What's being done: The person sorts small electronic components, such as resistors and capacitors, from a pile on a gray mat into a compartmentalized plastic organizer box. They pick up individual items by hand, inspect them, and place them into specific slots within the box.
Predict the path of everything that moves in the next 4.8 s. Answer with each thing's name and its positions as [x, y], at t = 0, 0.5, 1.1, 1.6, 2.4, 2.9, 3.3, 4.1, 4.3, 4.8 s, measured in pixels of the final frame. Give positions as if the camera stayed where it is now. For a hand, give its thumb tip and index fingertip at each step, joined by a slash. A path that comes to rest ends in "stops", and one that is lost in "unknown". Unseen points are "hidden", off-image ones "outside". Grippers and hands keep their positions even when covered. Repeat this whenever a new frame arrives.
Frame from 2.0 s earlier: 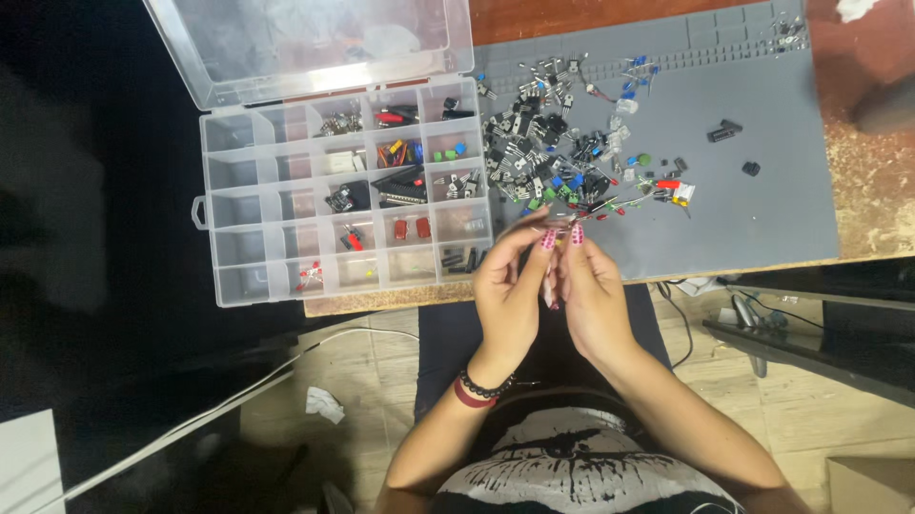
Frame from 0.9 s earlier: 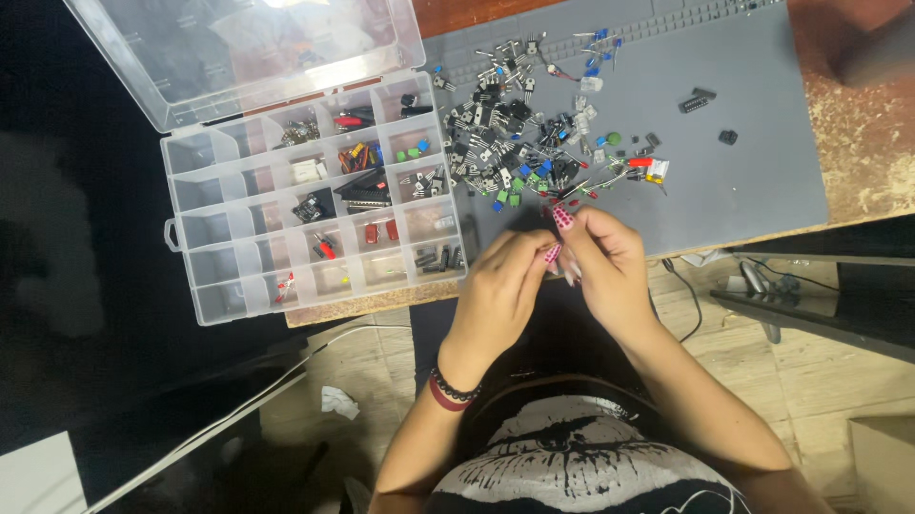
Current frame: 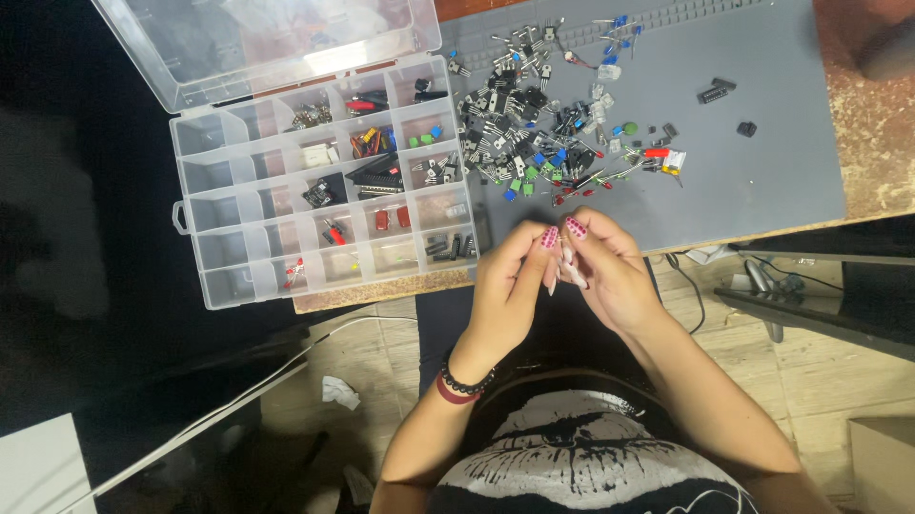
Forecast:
left hand: [547, 237]/[562, 261] [539, 225]/[555, 252] [540, 232]/[549, 252] [554, 228]/[560, 248] [541, 222]/[552, 247] [532, 221]/[543, 246] [532, 226]/[546, 246] [543, 253]/[542, 200] [549, 280]/[559, 247] [543, 255]/[543, 231]
right hand: [573, 224]/[565, 253] [575, 222]/[560, 251] [565, 223]/[534, 226] [571, 214]/[538, 224] [573, 212]/[533, 208] [577, 208]/[533, 207] [553, 214]/[534, 222] [553, 227]/[550, 249] [541, 249]/[531, 251] [538, 228]/[535, 244]

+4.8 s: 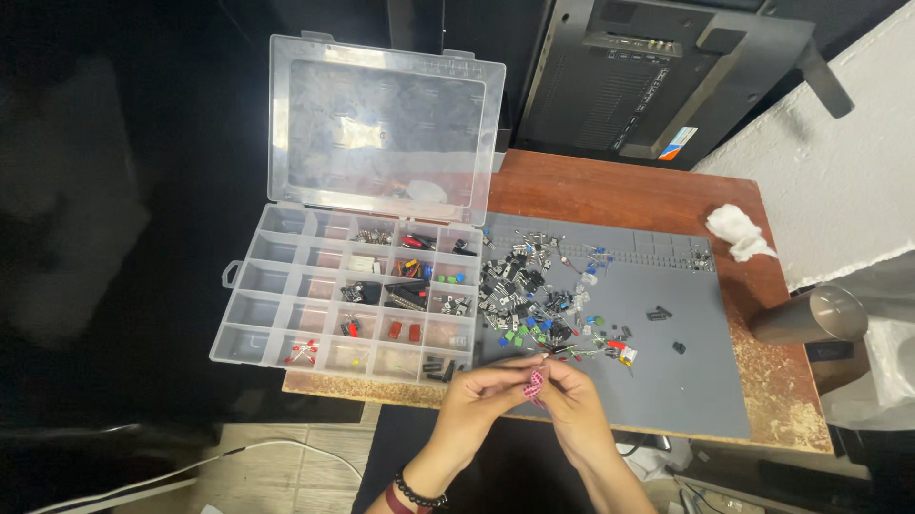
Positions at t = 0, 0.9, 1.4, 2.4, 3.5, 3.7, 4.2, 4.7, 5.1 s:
small yellow LED: hidden hidden hidden [520, 352] [535, 361] [535, 361] [530, 366] [431, 359] [362, 354]
left hand: [532, 392]/[537, 372] [530, 378]/[540, 365] [538, 373]/[538, 349] [509, 343]/[512, 341] [526, 355]/[531, 354] [525, 356]/[529, 352] [521, 376]/[520, 363] [364, 356]/[355, 350] [349, 357]/[353, 353]
right hand: [528, 372]/[522, 386] [537, 352]/[530, 382] [546, 338]/[536, 376] [532, 356]/[519, 363] [544, 359]/[526, 385] [545, 361]/[526, 391] [539, 365]/[518, 394] [547, 369]/[534, 383] [551, 373]/[540, 388]

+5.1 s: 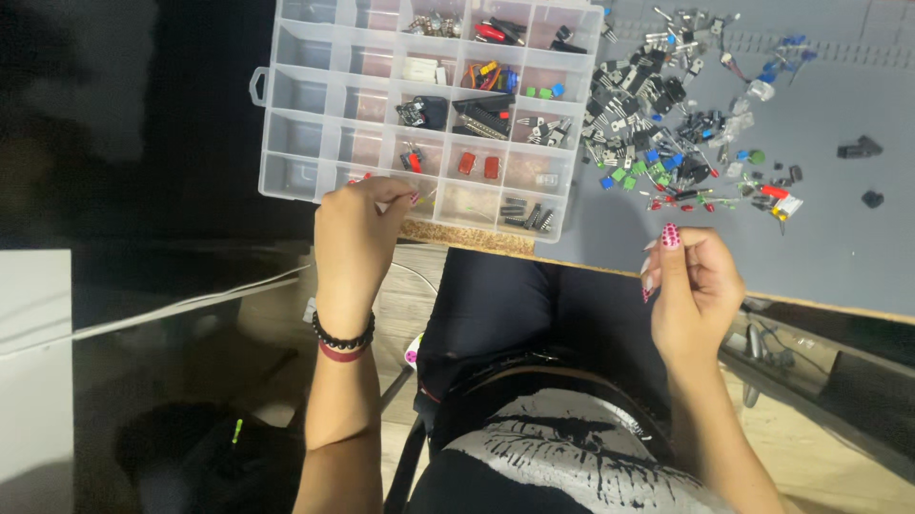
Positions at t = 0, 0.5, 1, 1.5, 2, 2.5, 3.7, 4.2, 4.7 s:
black alligator clip: [686, 194] [686, 194] [686, 194] [681, 206] [703, 175] [692, 194] [632, 242] [632, 237] [660, 230]
left hand: [410, 201]/[414, 195] [415, 193]/[417, 184] [544, 251]/[549, 247] [625, 263]/[629, 262] [617, 263]/[618, 258] [613, 266]/[618, 250] [618, 232]/[626, 246] [614, 235]/[633, 250] [672, 249]/[684, 214]
right hand: [672, 234]/[652, 251] [668, 236]/[667, 256] [680, 214]/[711, 199] [677, 214]/[697, 201] [728, 180]/[730, 179] [713, 190]/[701, 187] [680, 232]/[640, 279] [639, 241]/[652, 230] [678, 232]/[688, 228]

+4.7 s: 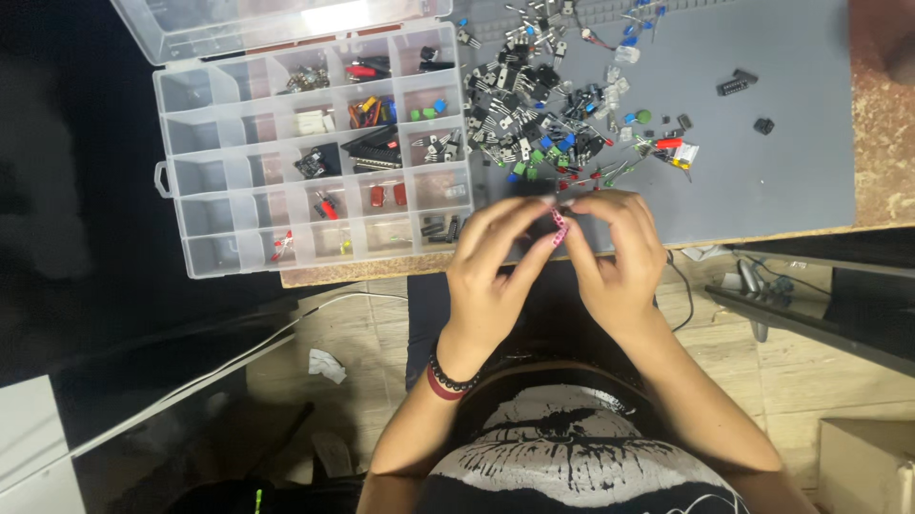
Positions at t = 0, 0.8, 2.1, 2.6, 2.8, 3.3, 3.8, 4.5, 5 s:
black alligator clip: [563, 210] [578, 210] [548, 228] stops
left hand: [553, 233]/[547, 199] [568, 214]/[571, 201] [548, 248]/[553, 208] [555, 251]/[536, 199] [553, 248]/[551, 201] [556, 250]/[538, 206] [555, 251]/[547, 211] [545, 242]/[548, 217] [543, 245]/[544, 235]
right hand: [564, 213]/[571, 206] [596, 208]/[580, 216] [534, 244]/[551, 209] [541, 232]/[544, 217] [535, 247]/[550, 218] [538, 242]/[544, 224] [530, 251]/[549, 219] [550, 228]/[552, 240] [556, 225]/[552, 223]

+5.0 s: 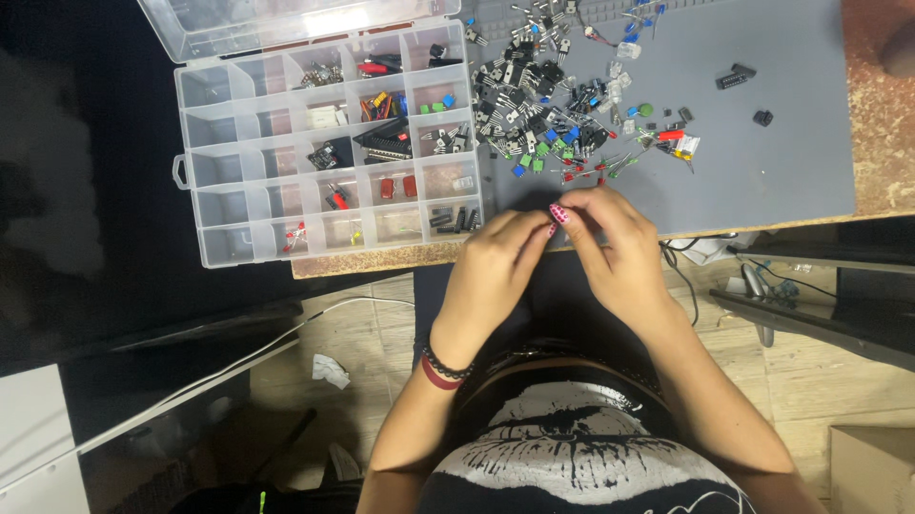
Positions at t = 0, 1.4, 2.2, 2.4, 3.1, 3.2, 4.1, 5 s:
black alligator clip: [553, 218] [544, 217] [512, 182] [453, 130] [366, 59] [385, 60] stops
left hand: [550, 230]/[552, 221] [521, 214]/[532, 219] [489, 237]/[477, 237] [472, 248]/[460, 259] [455, 269]/[445, 278] [462, 267]/[451, 278] [489, 83]/[520, 41] [534, 60]/[542, 41]
right hand: [563, 209]/[559, 208] [552, 228]/[559, 202] [510, 187]/[523, 171] [448, 134]/[455, 121] [354, 65]/[356, 58] [389, 28]/[394, 27] [706, 174]/[714, 172] [683, 187]/[690, 186]

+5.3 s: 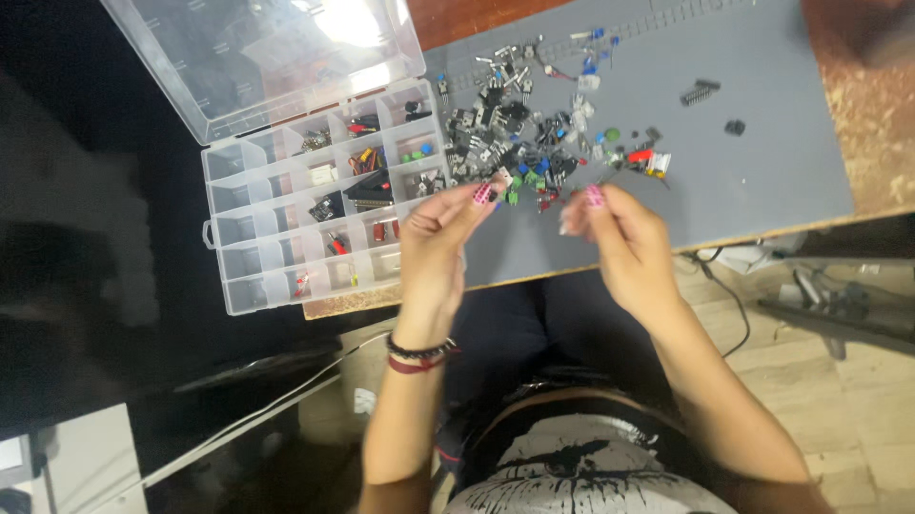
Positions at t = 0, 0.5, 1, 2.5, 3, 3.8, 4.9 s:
black transistor with metal tab: [497, 184] [494, 218] [482, 218] [479, 220] [487, 224] [499, 243] [491, 239]
left hand: [485, 197]/[486, 183] [492, 231]/[487, 221] [478, 226]/[471, 224] [468, 226]/[477, 242] [479, 228]/[481, 241] [493, 257]/[486, 240] [489, 250]/[481, 240]
right hand: [589, 197]/[567, 217] [499, 226]/[494, 266] [494, 220]/[491, 264] [490, 224]/[493, 248] [493, 221]/[502, 257] [495, 240]/[515, 261] [504, 245]/[485, 266]

